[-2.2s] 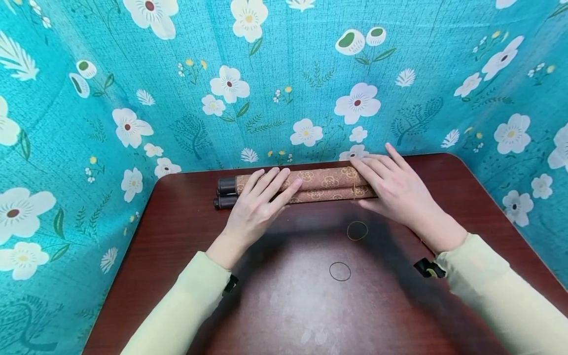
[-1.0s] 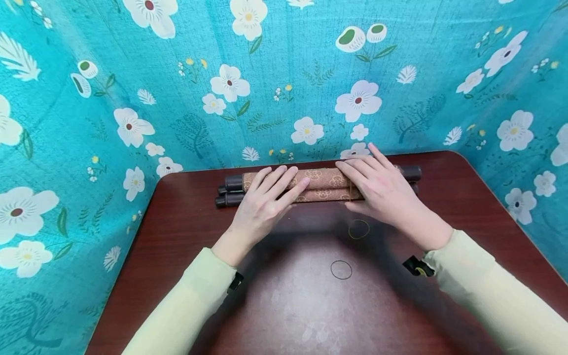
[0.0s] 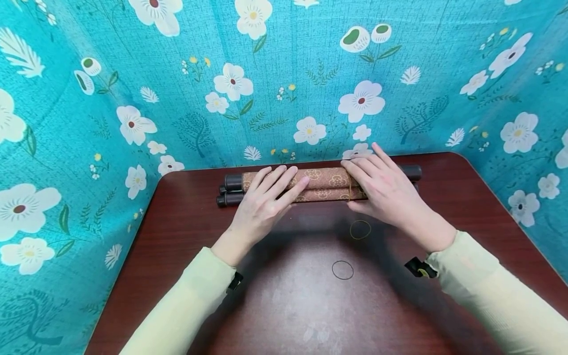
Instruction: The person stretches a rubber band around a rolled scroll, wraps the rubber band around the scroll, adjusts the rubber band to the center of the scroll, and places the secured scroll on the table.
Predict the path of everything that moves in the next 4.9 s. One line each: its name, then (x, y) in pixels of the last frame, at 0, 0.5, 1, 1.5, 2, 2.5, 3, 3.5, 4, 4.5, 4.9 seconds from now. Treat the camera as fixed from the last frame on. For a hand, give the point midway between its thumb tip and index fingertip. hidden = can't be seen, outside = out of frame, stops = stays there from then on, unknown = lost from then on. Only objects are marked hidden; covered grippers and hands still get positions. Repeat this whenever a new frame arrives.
brown patterned scroll: (322, 184) (325, 185) (321, 186) (318, 186) (318, 186) (319, 186) (323, 189) (323, 189) (319, 192) (317, 194) (316, 196)
yellow rubber band: (349, 186) (345, 187) (343, 186) (334, 186) (334, 186) (329, 186) (328, 192) (326, 192) (318, 195) (316, 197) (313, 198)
left hand: (306, 191) (309, 191) (307, 194) (303, 194) (303, 194) (305, 195) (309, 197) (308, 199) (304, 200) stops
right hand: (350, 183) (343, 185) (343, 186) (341, 184) (334, 185) (334, 185) (325, 190) (330, 191) (315, 194) (320, 196) (311, 198)

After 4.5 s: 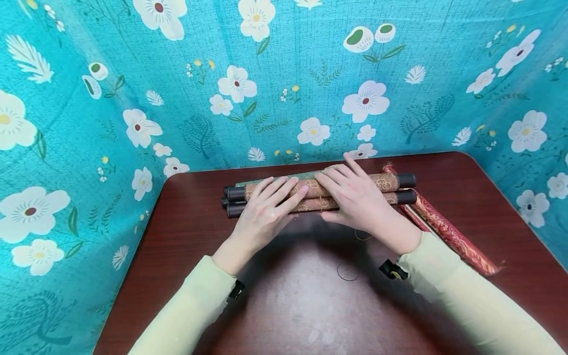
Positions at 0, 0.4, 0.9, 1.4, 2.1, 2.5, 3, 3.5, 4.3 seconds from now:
brown patterned scroll: (321, 195) (320, 197) (312, 196) (292, 193) (252, 194) (230, 199) (208, 205) (201, 216) (199, 227)
yellow rubber band: (320, 198) (317, 199) (310, 198) (290, 195) hidden hidden hidden hidden (201, 219)
left hand: (306, 203) (306, 205) (301, 204) (279, 204) (244, 207) (223, 211) (204, 219) (199, 227) (206, 235)
right hand: (324, 197) (315, 199) (322, 193) (334, 195) (332, 200) (331, 202) (333, 210) (340, 213) (346, 210)

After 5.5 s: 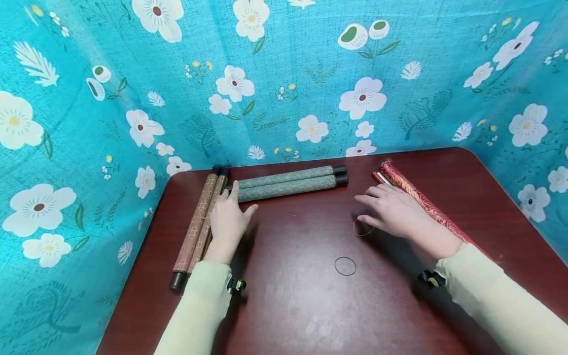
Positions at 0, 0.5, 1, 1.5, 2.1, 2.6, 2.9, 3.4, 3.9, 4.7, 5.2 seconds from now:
yellow rubber band: (363, 227) (363, 227) (363, 227) (363, 227) (364, 226) (364, 228) (363, 226) (349, 213) (339, 207) (335, 204) (331, 200)
left hand: (250, 192) (274, 190) (290, 195) (300, 203) (304, 205) (307, 208) (313, 214) (330, 215) (340, 208) (332, 204) (329, 198)
right hand: (363, 209) (367, 213) (369, 216) (371, 220) (374, 219) (375, 216) (374, 213) (362, 203) (355, 198) (352, 198) (345, 201)

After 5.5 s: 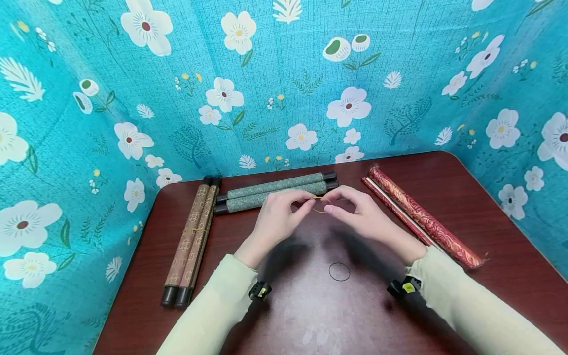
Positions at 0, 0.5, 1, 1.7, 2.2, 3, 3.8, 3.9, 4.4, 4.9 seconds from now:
yellow rubber band: (320, 204) (323, 202) (323, 205) (320, 201) (322, 207) (341, 195) (341, 200) (343, 201) (349, 203) (348, 204)
left hand: (320, 201) (319, 206) (320, 205) (321, 188) (325, 196) (301, 191) (293, 190) (293, 189) unknown
right hand: (331, 205) (340, 200) (342, 198) (326, 211) (326, 219) (337, 197) (338, 203) (340, 205) (346, 207) (345, 209)

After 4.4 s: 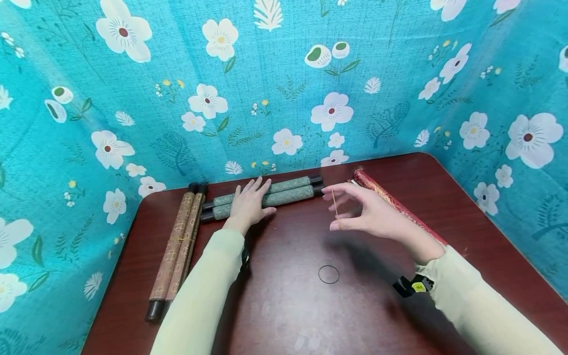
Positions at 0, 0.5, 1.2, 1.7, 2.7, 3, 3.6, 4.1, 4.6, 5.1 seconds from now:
green patterned scroll: (264, 198) (263, 197) (262, 197) (261, 197) (259, 181) (257, 181) (259, 181) (259, 184) stops
yellow rubber band: (335, 205) (334, 206) (333, 210) (333, 210) (350, 187) (361, 178) (356, 171) (343, 174) (336, 179) (335, 182)
right hand: (331, 209) (331, 212) (330, 214) (329, 215) (348, 188) (357, 180) (353, 171) (342, 175) (336, 180) (331, 184)

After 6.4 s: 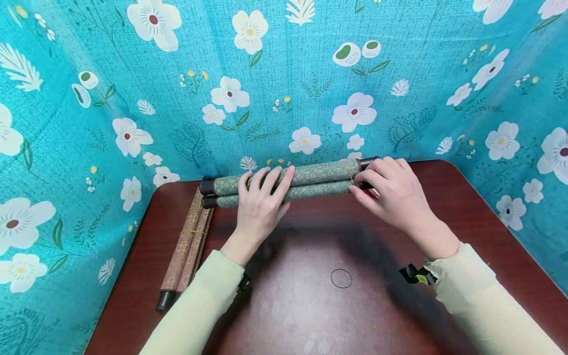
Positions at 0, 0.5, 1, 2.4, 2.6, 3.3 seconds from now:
yellow rubber band: (356, 176) (351, 174) (341, 177) (341, 179) (335, 180) (332, 178)
right hand: (360, 183) (354, 180) (345, 195) (335, 200) (332, 196) (352, 187)

